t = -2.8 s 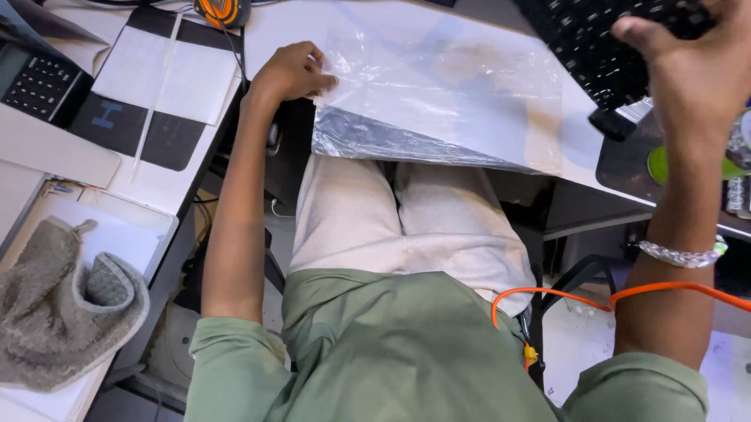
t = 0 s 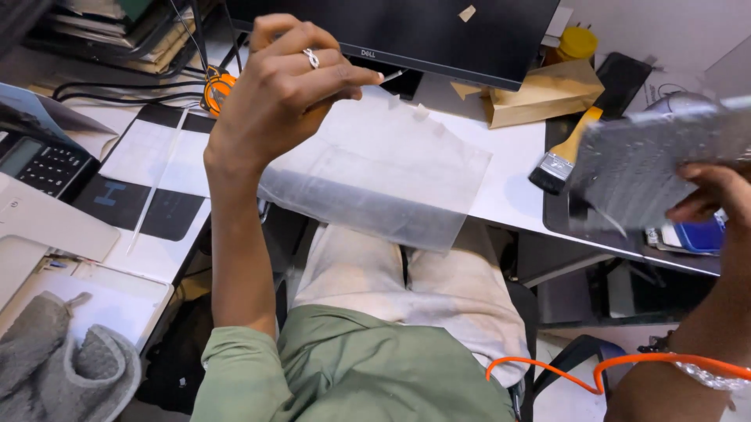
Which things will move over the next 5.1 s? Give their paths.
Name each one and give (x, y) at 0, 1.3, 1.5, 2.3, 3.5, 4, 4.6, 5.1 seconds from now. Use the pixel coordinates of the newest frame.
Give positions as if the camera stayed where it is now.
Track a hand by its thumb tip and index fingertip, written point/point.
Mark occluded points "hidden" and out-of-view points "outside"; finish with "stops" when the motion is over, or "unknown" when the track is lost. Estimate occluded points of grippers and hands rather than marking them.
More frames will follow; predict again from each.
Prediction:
black laptop keyboard with silver back: (681, 158) (531, 66) (499, 81) (484, 116) (412, 261) (410, 239) (441, 140) (394, 145)
clear plastic bag: (375, 170) (337, 251) (331, 292) (373, 289) (396, 243) (409, 227) (462, 129) (454, 101)
left hand: (360, 74)/(375, 76) (329, 200)/(338, 210) (339, 215)/(349, 222) (378, 239)/(400, 266) (480, 131)/(487, 147) (410, 73)/(370, 33) (429, 133)/(429, 114) (375, 137)/(363, 107)
right hand: (684, 168)/(673, 169) (594, 47)/(571, 73) (565, 60)/(537, 38) (523, 99)/(503, 109) (421, 240)/(443, 258) (438, 212)/(429, 232) (462, 163)/(446, 175) (413, 171)/(421, 181)

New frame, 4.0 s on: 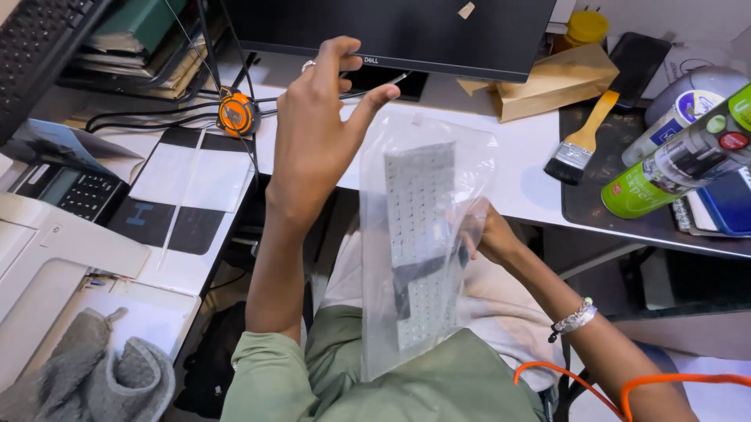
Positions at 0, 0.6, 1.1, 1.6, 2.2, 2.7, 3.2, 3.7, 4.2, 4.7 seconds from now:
black laptop keyboard with silver back: (422, 246) (443, 147) (397, 156) (378, 184) (338, 182) (326, 160) (399, 155) (468, 163) (487, 187) (496, 210)
clear plastic bag: (420, 234) (463, 135) (452, 109) (435, 132) (391, 104) (358, 105) (445, 86) (521, 111) (553, 152) (546, 185)
left hand: (403, 89)/(363, 53) (426, 144)/(425, 125) (372, 153)/(359, 125) (379, 169)/(363, 151) (322, 124)/(301, 120) (289, 107)/(270, 103) (383, 104)/(370, 77) (466, 130)/(462, 94) (505, 159)/(506, 132) (484, 154)/(485, 142)
right hand: (448, 218)/(441, 238) (469, 167)/(454, 180) (420, 179)/(429, 187) (403, 207)/(430, 219) (415, 255)/(390, 203) (447, 154)/(437, 154) (538, 163)/(529, 57) (550, 142)/(568, 87) (588, 156)/(603, 131) (555, 152)/(566, 144)

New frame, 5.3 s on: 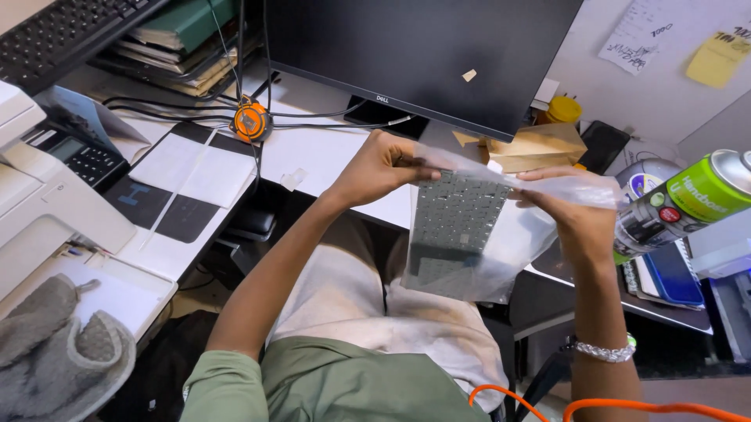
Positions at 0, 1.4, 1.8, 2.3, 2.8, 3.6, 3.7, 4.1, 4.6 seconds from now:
black laptop keyboard with silver back: (453, 230) (425, 242) (445, 247) (443, 249) (425, 228) (405, 189) stops
clear plastic bag: (487, 225) (438, 247) (461, 254) (460, 256) (433, 242) (403, 208) stops
left hand: (441, 179)/(451, 167) (425, 202)/(450, 217) (417, 231)/(434, 222) (435, 228)/(450, 195) (423, 198)/(437, 143) (455, 215)/(457, 190) (455, 215)/(458, 187) (455, 225)/(449, 190) (453, 228)/(447, 188)
right hand: (522, 191)/(526, 182) (474, 224)/(469, 208) (470, 228)/(470, 220) (467, 233)/(462, 220) (459, 211)/(461, 216) (455, 196)/(459, 207) (462, 195)/(469, 218) (451, 204)/(443, 196) (460, 215)/(442, 208)

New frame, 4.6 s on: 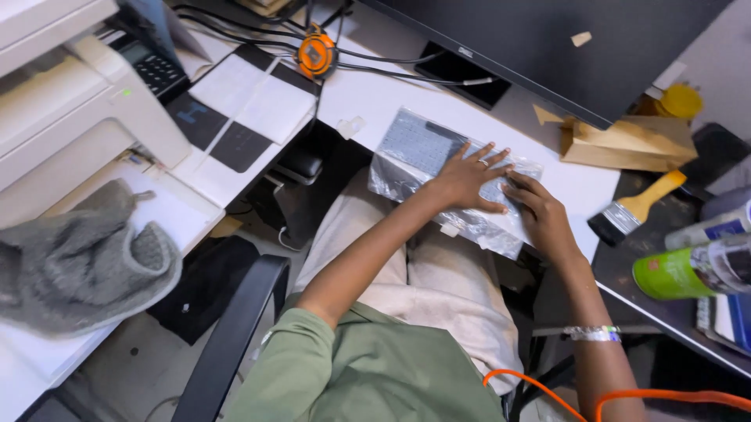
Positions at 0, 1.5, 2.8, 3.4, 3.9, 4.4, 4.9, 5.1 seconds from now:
small white sticker: hidden hidden hidden hidden hidden (469, 168) (512, 188) (505, 188)
left hand: (507, 212)/(510, 167) (243, 106)/(226, 91) (224, 96)/(235, 87) (209, 95)/(226, 95) (220, 89)/(233, 89) (465, 170)/(466, 161) (502, 192)/(503, 186) (486, 189)/(495, 187)
right hand: (520, 200)/(502, 189) (519, 208)/(502, 193) (522, 208)/(503, 193) (524, 207)/(504, 192) (525, 207)/(506, 191) (528, 205)/(512, 182) (523, 182)/(521, 184) (520, 181)/(520, 185)

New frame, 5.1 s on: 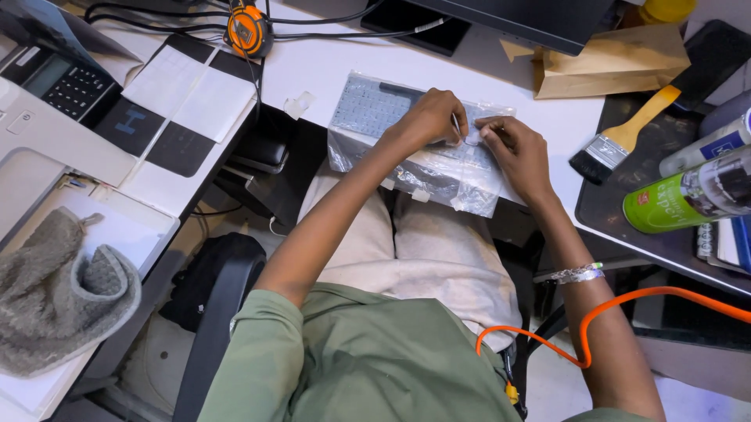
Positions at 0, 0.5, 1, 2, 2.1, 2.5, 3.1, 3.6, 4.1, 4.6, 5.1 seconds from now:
left hand: (456, 142)/(464, 138) (436, 153)/(448, 146) (437, 151)/(448, 147) (430, 158)/(445, 145) (431, 159)/(445, 146) (433, 160)/(446, 147) (432, 161)/(446, 147) (429, 156)/(444, 148) (425, 154)/(449, 142) (429, 157)/(461, 139) (442, 138)/(482, 101)
right hand: (481, 128)/(483, 132) (468, 132)/(472, 132) (462, 137)/(470, 133) (463, 127)/(469, 130) (465, 130)/(470, 133) (466, 130)/(469, 134) (468, 125)/(472, 128) (461, 131)/(466, 135) (463, 137)/(465, 143) (484, 144)/(469, 145) (474, 128)/(474, 125)

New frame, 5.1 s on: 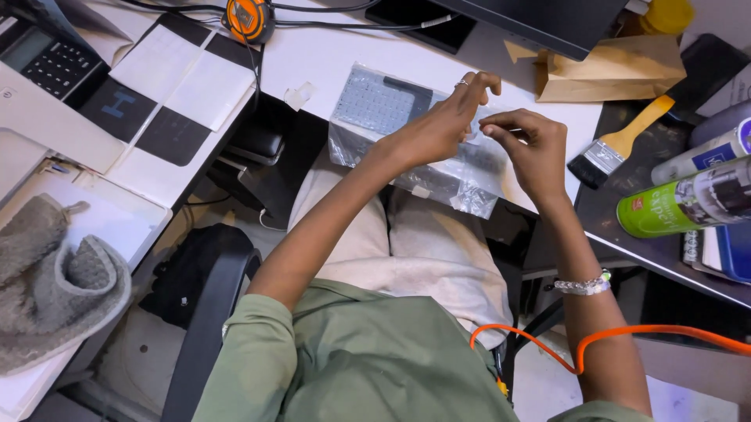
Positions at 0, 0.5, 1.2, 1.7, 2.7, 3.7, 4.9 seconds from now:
black laptop keyboard with silver back: (420, 115) (420, 115) (420, 115) (420, 115) (466, 111) stops
clear plastic bag: (418, 140) (418, 140) (418, 140) (418, 140) (456, 131) (450, 130) (448, 130)
small white sticker: (476, 125) (494, 121) (469, 115) (470, 117) (505, 124) stops
left hand: (451, 137)/(495, 101) (450, 122)/(494, 100) (476, 146)/(476, 136) (424, 123)/(431, 107) (377, 105)/(380, 96) (359, 119)/(365, 119) (414, 186)/(442, 156)
right hand: (484, 128)/(484, 124) (498, 118)/(501, 118) (476, 118)/(481, 115) (478, 125)/(492, 125) (537, 132)/(552, 115) (432, 180)/(421, 135) (489, 201)/(495, 182)

